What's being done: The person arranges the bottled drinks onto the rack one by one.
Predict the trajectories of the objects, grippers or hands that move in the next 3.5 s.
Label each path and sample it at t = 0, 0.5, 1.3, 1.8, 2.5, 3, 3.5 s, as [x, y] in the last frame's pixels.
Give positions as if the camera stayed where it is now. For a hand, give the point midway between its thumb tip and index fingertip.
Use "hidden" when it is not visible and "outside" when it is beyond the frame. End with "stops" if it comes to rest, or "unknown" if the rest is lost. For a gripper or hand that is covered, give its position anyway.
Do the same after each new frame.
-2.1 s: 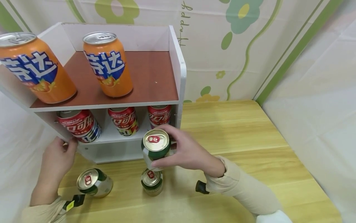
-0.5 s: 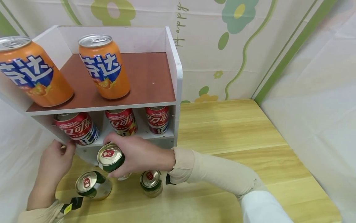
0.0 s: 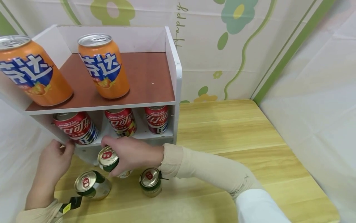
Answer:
green and gold drink can: [112, 161] [113, 163] [111, 169] [107, 166] [107, 163] [104, 160] [102, 159]
right hand: [104, 165] [104, 166] [105, 173] [102, 168] [102, 163] [101, 172] [97, 169]

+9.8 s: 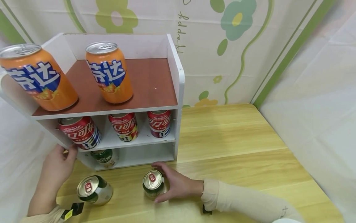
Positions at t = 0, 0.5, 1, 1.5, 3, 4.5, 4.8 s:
green and gold drink can: [154, 184] [154, 184] [153, 184] [151, 179] [138, 157] [132, 153] [131, 153]
right hand: [152, 185] [151, 189] [150, 190] [147, 183] [136, 159] [131, 150] [130, 149]

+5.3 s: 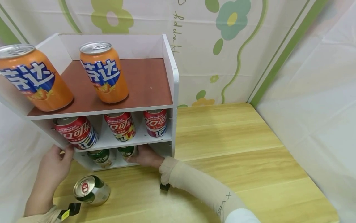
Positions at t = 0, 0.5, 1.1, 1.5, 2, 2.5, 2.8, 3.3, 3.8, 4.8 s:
left hand: [67, 147] [67, 147] [67, 147] [67, 147] [67, 147] [67, 147] [67, 147] [68, 146] [68, 145] [56, 171]
right hand: [126, 147] [128, 145] [137, 150] [148, 157] [177, 138] [175, 117] [173, 115] [167, 121] stops

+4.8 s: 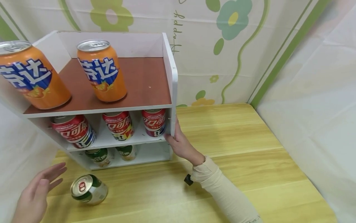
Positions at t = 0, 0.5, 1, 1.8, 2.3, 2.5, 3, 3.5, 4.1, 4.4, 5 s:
green and gold drink can: [90, 190] [90, 190] [89, 189] [89, 187] [93, 176] [100, 172] [114, 164] [132, 163] [147, 158] [151, 155] [153, 150]
left hand: [52, 170] [78, 188] [87, 188] [87, 185] [92, 174] [100, 169] [115, 163] [134, 162] [149, 158] [152, 155] [153, 147]

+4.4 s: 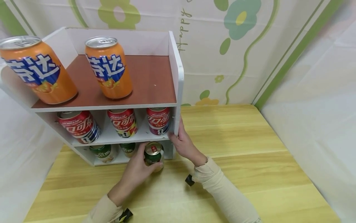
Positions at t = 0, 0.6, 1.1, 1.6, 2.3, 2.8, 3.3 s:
green and gold drink can: [154, 154] [156, 148] [158, 147] [160, 146] [159, 146] [161, 146] hidden
left hand: [155, 153] [156, 145] [160, 143] stops

